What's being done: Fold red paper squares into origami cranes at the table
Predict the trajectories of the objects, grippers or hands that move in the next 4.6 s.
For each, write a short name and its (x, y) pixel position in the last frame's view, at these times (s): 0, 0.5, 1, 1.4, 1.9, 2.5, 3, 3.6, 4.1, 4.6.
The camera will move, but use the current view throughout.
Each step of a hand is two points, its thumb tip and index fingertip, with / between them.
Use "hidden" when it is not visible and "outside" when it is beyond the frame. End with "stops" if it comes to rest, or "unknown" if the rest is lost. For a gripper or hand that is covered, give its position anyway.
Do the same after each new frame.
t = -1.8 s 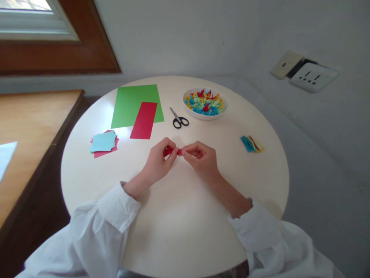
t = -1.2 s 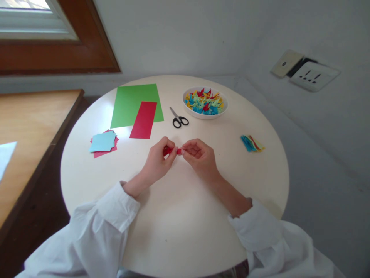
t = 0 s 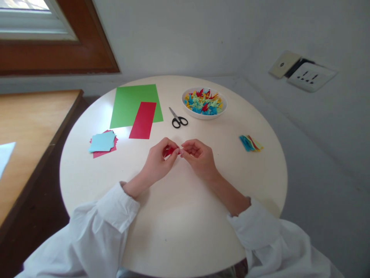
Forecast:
small folded red paper: (172, 151) (178, 149) (179, 151) (182, 154) (182, 154) (183, 159) (180, 150) (182, 150) (182, 152) (180, 153)
left hand: (178, 151)/(177, 151) (175, 153)/(180, 146) (175, 153)/(182, 146) (176, 154)/(181, 153) (183, 151)/(180, 153) (183, 160)/(181, 159) (178, 150)/(177, 153) (178, 152)/(179, 152) (179, 153)/(182, 151) (179, 152)/(178, 154)
right hand: (178, 151)/(182, 147) (181, 148)/(185, 145) (180, 149)/(185, 146) (183, 148)/(185, 146) (184, 150)/(184, 147) (183, 159)/(184, 156) (186, 149)/(186, 145) (179, 150)/(184, 148) (183, 156)/(181, 155) (180, 151)/(182, 152)

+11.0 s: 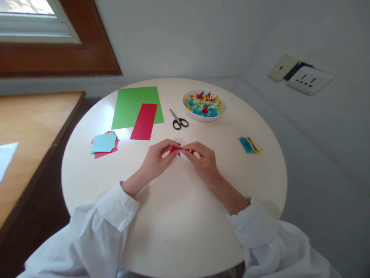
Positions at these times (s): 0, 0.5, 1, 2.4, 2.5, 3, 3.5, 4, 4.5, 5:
right hand: (183, 151)/(180, 150) (182, 149)/(182, 150) (182, 149)/(183, 151) (181, 148)/(186, 145) (181, 148)/(187, 143) (179, 149)/(184, 144) (181, 149)/(184, 143) (180, 152)/(185, 144) (181, 151)/(185, 144) (181, 154)/(177, 151)

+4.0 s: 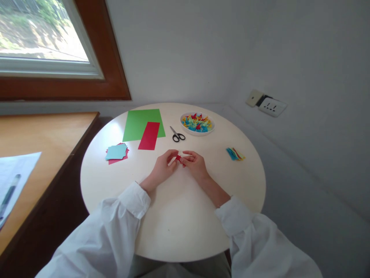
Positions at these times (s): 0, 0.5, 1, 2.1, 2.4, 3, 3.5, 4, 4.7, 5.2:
small folded red paper: (179, 159) (177, 158) (177, 159) (177, 151) stops
left hand: (177, 162)/(179, 154) (176, 160)/(176, 155) (178, 161)/(174, 155) (174, 149)/(176, 151) (175, 149)/(176, 152) (176, 149)/(175, 149) (178, 150)/(176, 149) (177, 150)/(175, 148) (176, 149)/(174, 148) (174, 147)/(172, 147)
right hand: (180, 159)/(183, 153) (180, 158)/(183, 153) (181, 161)/(177, 158) (178, 149)/(177, 151) (180, 149)/(179, 152) (180, 150)/(178, 150) (179, 151)/(178, 150) (179, 151)/(181, 147) (177, 155)/(179, 146) (178, 156)/(179, 145)

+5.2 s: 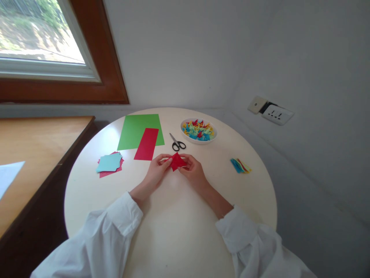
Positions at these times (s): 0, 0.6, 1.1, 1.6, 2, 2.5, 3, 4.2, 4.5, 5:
left hand: (174, 158)/(172, 157) (175, 159)/(174, 158) (175, 160)/(174, 159) (173, 160)/(173, 156) (173, 165)/(177, 162) (173, 162)/(170, 160) (176, 163)/(175, 161) (177, 166)/(177, 158) (174, 165)/(176, 161) (177, 163)/(172, 162)
right hand: (178, 169)/(179, 156) (181, 162)/(180, 157) (180, 162)/(180, 158) (184, 158)/(183, 158) (183, 158)/(182, 158) (181, 162)/(180, 157) (180, 164)/(180, 163) (180, 163)/(179, 163) (179, 163)/(179, 163) (178, 165)/(177, 164)

